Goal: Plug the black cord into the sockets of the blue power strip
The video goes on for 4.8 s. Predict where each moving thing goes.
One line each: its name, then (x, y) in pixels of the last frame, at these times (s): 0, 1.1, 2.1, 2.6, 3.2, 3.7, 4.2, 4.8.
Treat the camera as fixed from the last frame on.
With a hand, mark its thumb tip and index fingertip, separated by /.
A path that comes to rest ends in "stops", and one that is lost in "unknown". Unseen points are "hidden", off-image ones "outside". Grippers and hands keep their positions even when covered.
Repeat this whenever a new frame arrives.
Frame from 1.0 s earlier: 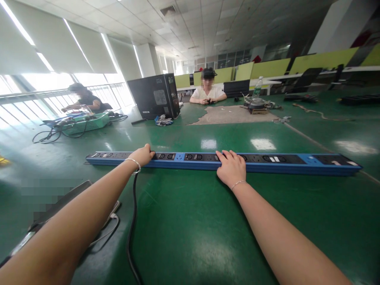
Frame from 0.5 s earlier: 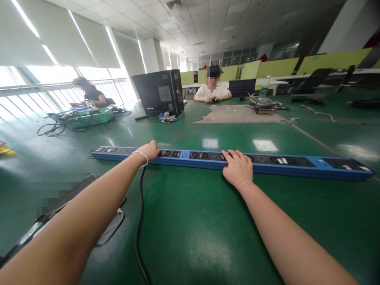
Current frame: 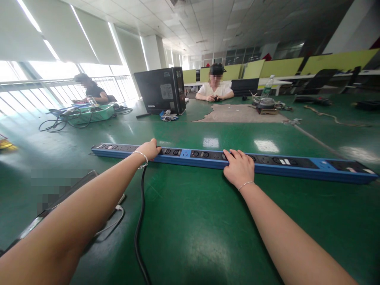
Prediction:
black power cord with plug: (142, 210) (123, 195) (149, 204) (151, 204) (150, 204) (151, 206) (151, 207) (157, 202)
left hand: (161, 148)/(156, 148) (144, 142)/(140, 144) (186, 148)/(182, 153) (186, 149)/(183, 149) (187, 153)/(183, 159) (187, 153)/(183, 153) (187, 150)/(182, 149) (187, 139)/(180, 139)

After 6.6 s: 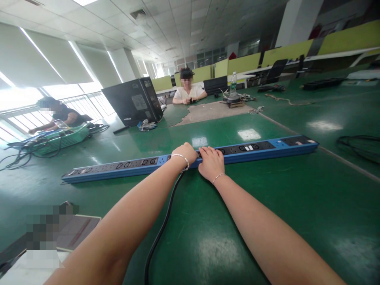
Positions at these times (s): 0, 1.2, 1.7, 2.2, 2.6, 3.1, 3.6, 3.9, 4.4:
black power cord with plug: (169, 209) (186, 208) (187, 210) (234, 209) (282, 207) (279, 209) (276, 210) (279, 213) (273, 214)
left hand: (196, 153)/(188, 153) (187, 163)/(182, 155) stops
right hand: (202, 161)/(199, 150) (188, 155)/(193, 157) (190, 151)/(193, 150) unknown

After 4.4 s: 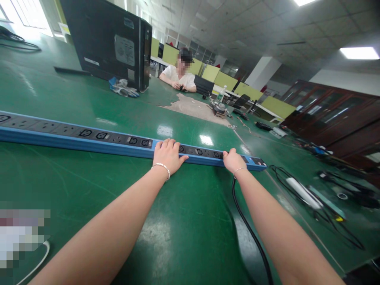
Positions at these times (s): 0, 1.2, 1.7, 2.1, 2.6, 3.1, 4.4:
black power cord with plug: (239, 209) (264, 203) (261, 203) (262, 205) (260, 208) (256, 207) (270, 208)
right hand: (225, 151)/(229, 154) (253, 152)/(255, 157) (248, 154)/(251, 158) (248, 153)/(250, 158) (245, 155)/(249, 158) (245, 155)/(248, 158) (259, 156)/(258, 160)

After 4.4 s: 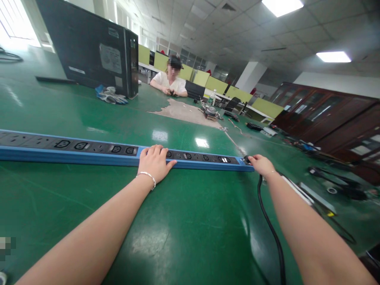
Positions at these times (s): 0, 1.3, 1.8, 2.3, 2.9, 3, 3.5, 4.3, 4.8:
black power cord with plug: (263, 209) (258, 213) (256, 208) (268, 207) (257, 204) (257, 204) (254, 206) (252, 208) (250, 203)
right hand: (248, 157)/(249, 161) (242, 159)/(245, 160) (243, 159)/(245, 161) (252, 154)/(252, 160) (240, 156)/(239, 156) stops

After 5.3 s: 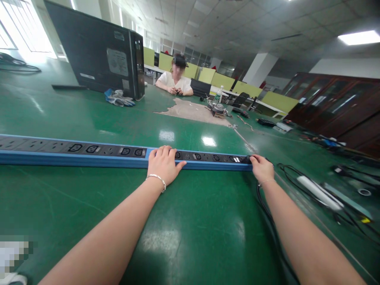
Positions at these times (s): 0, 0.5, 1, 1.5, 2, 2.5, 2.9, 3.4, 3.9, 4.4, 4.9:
black power cord with plug: (264, 207) (275, 215) (254, 212) (253, 212) (250, 212) (257, 216) (223, 211) (212, 210) (208, 214) (211, 216) (205, 214)
right hand: (251, 159)/(250, 157) (251, 143)/(249, 143) (231, 153)/(229, 154) (227, 156)/(226, 155) (226, 156)/(226, 155) (234, 147)/(231, 147) (198, 150)/(196, 152) (192, 149)/(192, 151) (188, 150)/(189, 151) stops

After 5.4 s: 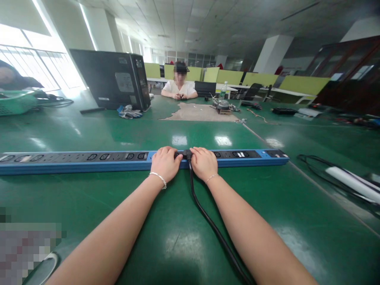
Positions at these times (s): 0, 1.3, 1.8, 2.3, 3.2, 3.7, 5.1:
black power cord with plug: (198, 203) (195, 203) (143, 213) (140, 217) (145, 219) (147, 219) (105, 225)
left hand: (181, 155)/(177, 152) (191, 151)/(186, 150) (154, 133)/(152, 133) (153, 151)/(147, 157) (155, 151)/(150, 149) (155, 153)/(151, 151) (116, 149)/(109, 149)

